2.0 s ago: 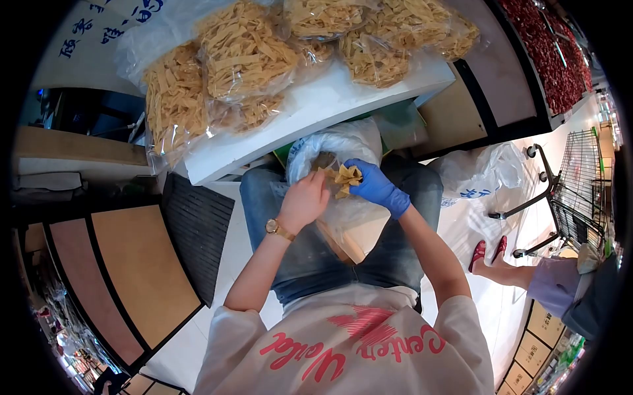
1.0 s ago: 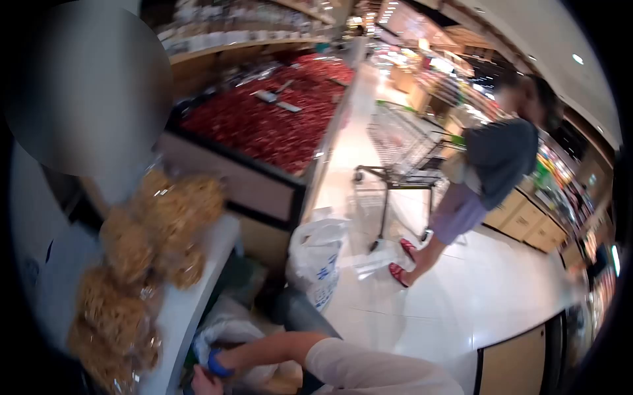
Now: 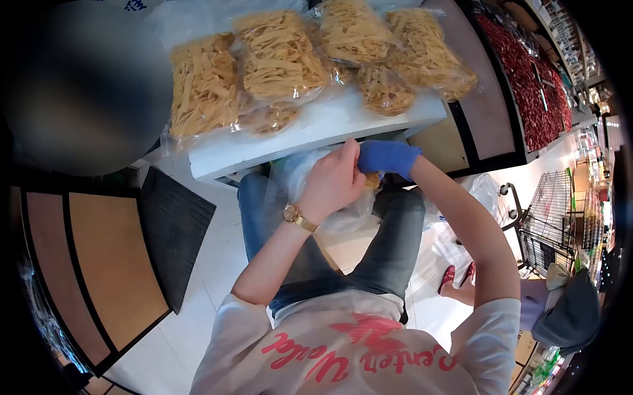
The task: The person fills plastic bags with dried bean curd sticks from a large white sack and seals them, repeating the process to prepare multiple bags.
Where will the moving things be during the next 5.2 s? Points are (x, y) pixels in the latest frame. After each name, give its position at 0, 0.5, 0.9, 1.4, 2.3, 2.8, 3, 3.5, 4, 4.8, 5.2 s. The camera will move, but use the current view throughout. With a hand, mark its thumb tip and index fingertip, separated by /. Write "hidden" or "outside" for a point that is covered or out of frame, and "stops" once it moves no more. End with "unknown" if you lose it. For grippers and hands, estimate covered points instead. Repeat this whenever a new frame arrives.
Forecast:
clear plastic zip bag: (307, 202) (301, 206) (339, 197) (293, 191) (225, 208) (257, 203) (274, 200) (329, 191) (335, 210) (362, 199) (324, 228)
handful of dried bean curd sticks: (371, 181) (344, 170) (338, 182) (301, 179) (266, 209) hidden hidden hidden hidden hidden hidden
handful of dried bean curd sticks: hidden hidden hidden hidden hidden hidden hidden (334, 197) (427, 171) (393, 162) (367, 182)
left hand: (356, 169)/(353, 158) (339, 187)/(335, 177) (336, 191)/(330, 180) (282, 194)/(272, 179) (147, 229)/(154, 222) unknown
right hand: (356, 171)/(359, 167) (343, 184)/(335, 165) (353, 183)/(337, 156) (383, 162)/(375, 152) (308, 207)/(298, 200) unknown

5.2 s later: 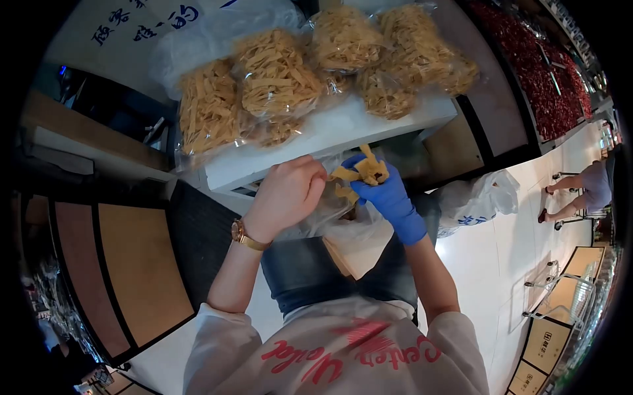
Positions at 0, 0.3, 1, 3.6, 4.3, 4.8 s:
clear plastic zip bag: (315, 215) (272, 213) (322, 213) hidden hidden hidden
handful of dried bean curd sticks: (361, 173) (346, 175) hidden hidden hidden hidden
right hand: (351, 181)/(350, 160) (338, 195)/(338, 174) (328, 197)/(323, 176) unknown

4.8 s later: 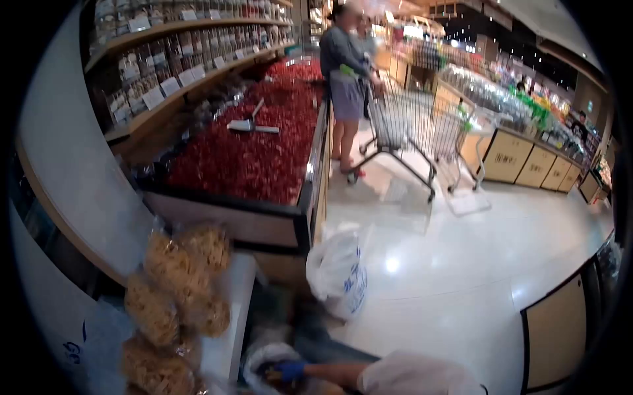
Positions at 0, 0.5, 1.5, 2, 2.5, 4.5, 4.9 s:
clear plastic zip bag: hidden hidden (255, 387) (272, 375) (262, 387) (240, 364) (244, 366)
handful of dried bean curd sticks: hidden (278, 376) (260, 345) (253, 341) (246, 355) (239, 363) (244, 364)

